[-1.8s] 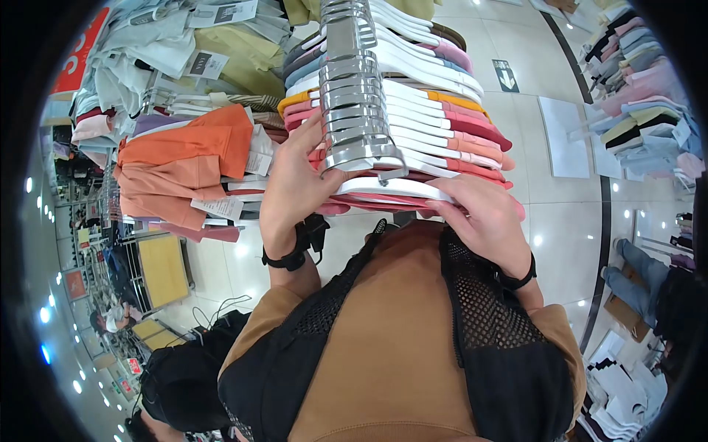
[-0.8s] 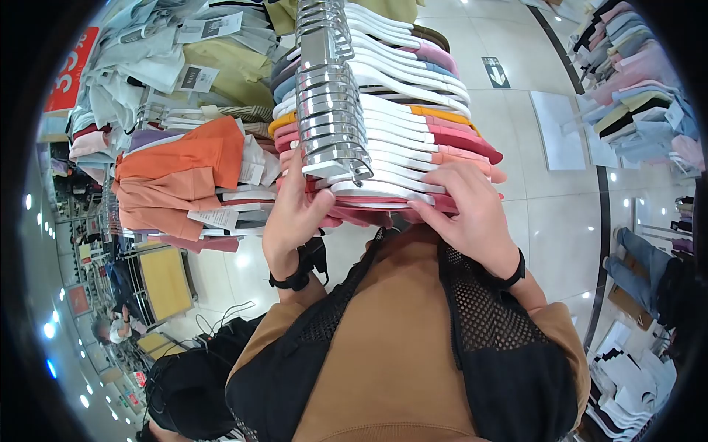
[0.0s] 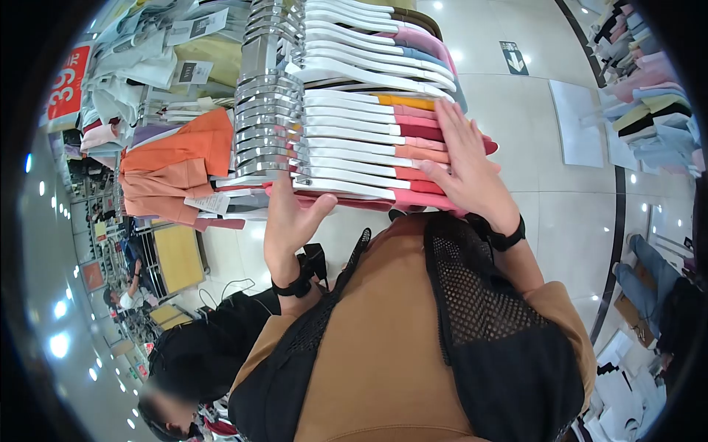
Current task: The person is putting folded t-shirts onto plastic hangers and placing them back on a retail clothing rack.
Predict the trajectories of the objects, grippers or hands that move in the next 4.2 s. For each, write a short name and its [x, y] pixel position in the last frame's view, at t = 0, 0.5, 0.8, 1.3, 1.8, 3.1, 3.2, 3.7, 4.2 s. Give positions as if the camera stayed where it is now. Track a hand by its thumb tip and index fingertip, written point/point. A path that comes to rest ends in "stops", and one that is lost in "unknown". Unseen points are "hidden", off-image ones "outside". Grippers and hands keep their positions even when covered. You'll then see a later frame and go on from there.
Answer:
salmon pink t-shirt: [161, 190] [161, 190] [161, 190] [161, 190] [161, 190] [158, 193] [158, 191] [112, 238] [127, 320]
left hand: [333, 190]/[300, 143] [317, 174]/[281, 156] [324, 197]/[278, 175] [280, 218]/[269, 202] [128, 192]/[111, 196] [129, 187]/[118, 173] [129, 187]/[117, 175] [104, 216]/[92, 209] [102, 307]/[86, 301]
right hand: [418, 163]/[438, 103] [420, 162]/[423, 109] [428, 141]/[424, 110] [407, 95]/[402, 73] [318, 271]/[301, 262] [147, 215]/[143, 184] [154, 210]/[150, 191] [112, 247]/[109, 250] [197, 310]/[175, 290]

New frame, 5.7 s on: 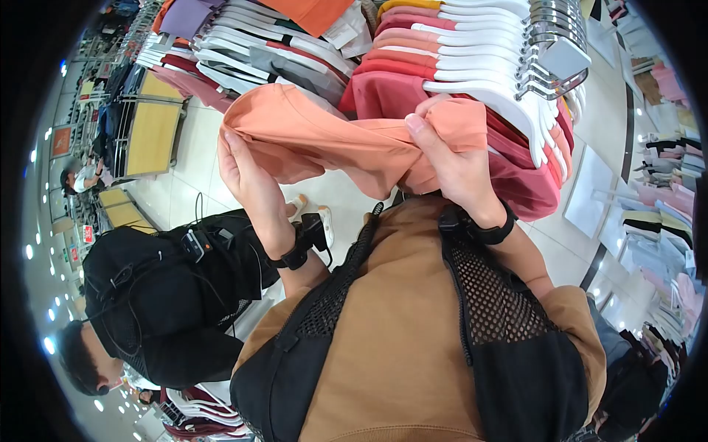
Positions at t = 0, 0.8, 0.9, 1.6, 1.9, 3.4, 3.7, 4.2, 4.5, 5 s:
salmon pink t-shirt: [343, 138] [338, 193] [344, 181] [382, 136] [381, 146] [375, 171] [387, 173] [379, 160] [362, 159] [366, 150]
white plastic hanger: hidden hidden hidden hidden hidden [559, 32] [561, 31] [625, 95] [596, 215] [431, 186]
left hand: [223, 131]/[241, 109] [288, 157]/[295, 153] [335, 142]/[350, 137] [315, 156]/[323, 138] [300, 156]/[318, 152] [344, 142]/[338, 137] [359, 141]/[354, 138] [355, 137]/[354, 134] [341, 135]/[341, 135] [345, 123]/[347, 129]
right hand: [411, 123]/[411, 127] [344, 219]/[334, 174] [331, 211]/[330, 188] [373, 134]/[360, 130] [405, 131]/[398, 123] [554, 69]/[563, 56] [566, 61]/[573, 51] [652, 162]/[660, 150] [645, 275]/[649, 261] [504, 221]/[500, 201]

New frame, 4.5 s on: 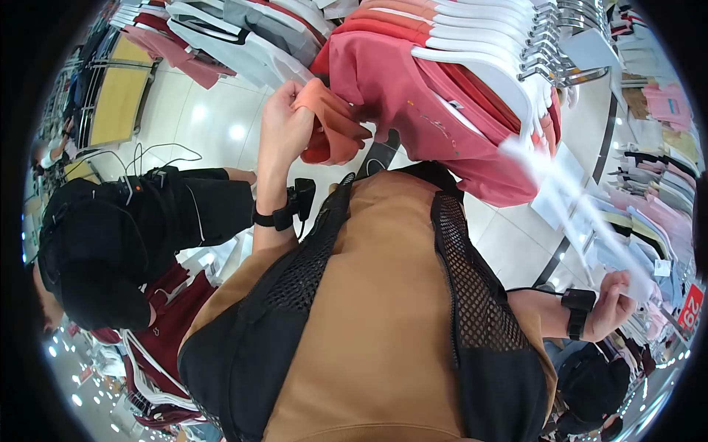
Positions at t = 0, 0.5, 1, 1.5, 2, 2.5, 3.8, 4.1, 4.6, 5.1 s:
salmon pink t-shirt: [330, 124] [335, 115] [319, 108] [324, 98] [337, 100] [324, 138] [367, 136] [364, 144] [380, 142] [378, 130]
white plastic hanger: [575, 210] [405, 158] [372, 145] [361, 141] [380, 133] [370, 151] [390, 127] [381, 124] [406, 129] [391, 106]
left hand: [309, 95]/[309, 95] [314, 83]/[316, 90] [287, 83]/[285, 76] [301, 82]/[301, 75] [383, 162]/[383, 127] [353, 145]/[320, 119] [363, 128]/[341, 118] [349, 127]/[315, 120] [325, 90]/[325, 88] [346, 105]/[335, 98]
right hand: [621, 278]/[626, 264] [483, 203]/[480, 182] [434, 185]/[431, 164] [413, 181]/[408, 163] [402, 153]/[402, 136] [421, 144]/[385, 143] [392, 154]/[385, 135] [395, 151]/[402, 131] [431, 147]/[440, 130] [424, 129]/[435, 108]

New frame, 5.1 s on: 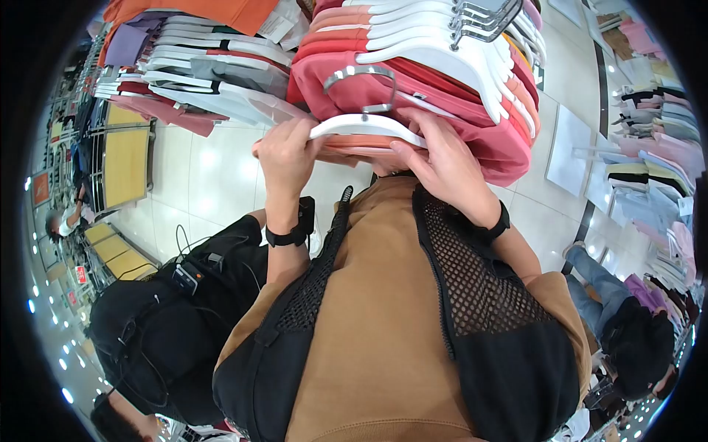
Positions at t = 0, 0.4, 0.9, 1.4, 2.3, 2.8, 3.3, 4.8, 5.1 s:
salmon pink t-shirt: [360, 150] [353, 153] [352, 155] [354, 141] [405, 145] [414, 135] [410, 130] [423, 121] [429, 117]
white plastic hanger: [365, 125] [361, 140] [390, 146] [425, 122] [428, 122] [444, 98] [437, 91] [454, 70] [463, 65]
left hand: [327, 133]/[314, 131] [321, 133]/[307, 124] [326, 151]/[305, 139] [243, 129]/[239, 126] [419, 118]/[388, 101] [438, 92]/[411, 87] [424, 83]/[398, 82] [430, 55]/[416, 54] [448, 50]/[431, 55]
right hand: [399, 140]/[405, 116] [396, 150]/[402, 146] [413, 156]/[420, 134] [452, 134]/[455, 116] [468, 85]/[496, 30] [468, 67]/[494, 17] [466, 75]/[499, 28] [465, 55]/outside [465, 52]/outside

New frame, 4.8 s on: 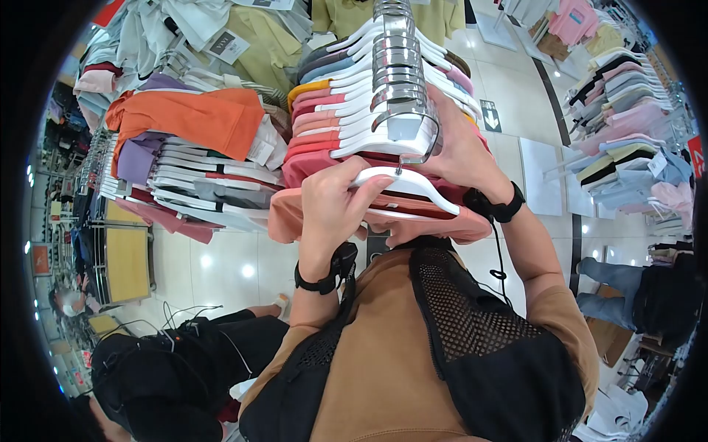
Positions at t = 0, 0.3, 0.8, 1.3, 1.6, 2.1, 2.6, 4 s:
white plastic hanger: [398, 181] [405, 173] [402, 174] [390, 161] stops
left hand: [379, 173]/[370, 173] [391, 164]/[381, 169] [384, 172]/[368, 161] [393, 176]/[362, 132] [384, 180]/[348, 135] [301, 155]/[273, 141] [216, 115]/[174, 126] [165, 124]/[173, 116]
right hand: [409, 156]/[427, 82] [407, 155]/[424, 84] [454, 184]/[457, 136] [447, 194]/[449, 159] [446, 190]/[446, 155] [447, 198]/[451, 154] [451, 199]/[451, 157] [438, 170]/[441, 144]

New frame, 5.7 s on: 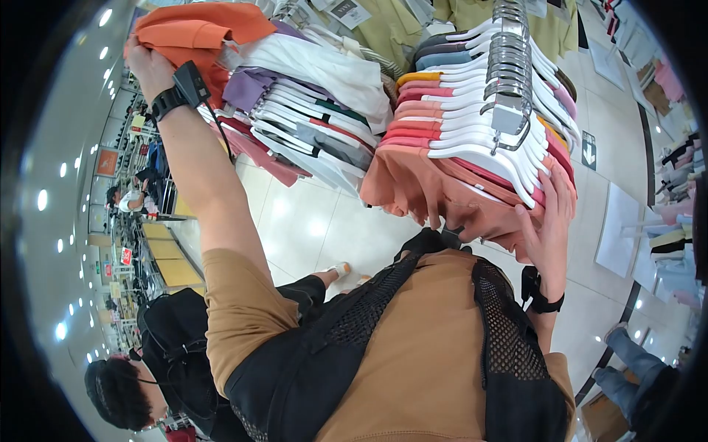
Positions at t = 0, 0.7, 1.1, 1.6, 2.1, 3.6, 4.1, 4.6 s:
orange t-shirt: [194, 39] [138, 61] [173, 139] [269, 198] [311, 265] [413, 219] [396, 205] [390, 185]
right hand: [523, 203]/[543, 169] [524, 204]/[544, 170] [553, 219]/[566, 186] [436, 243]/[431, 191] [390, 255]/[377, 229] [449, 204]/[415, 185] [427, 174]/[395, 162] [440, 150]/[421, 142]

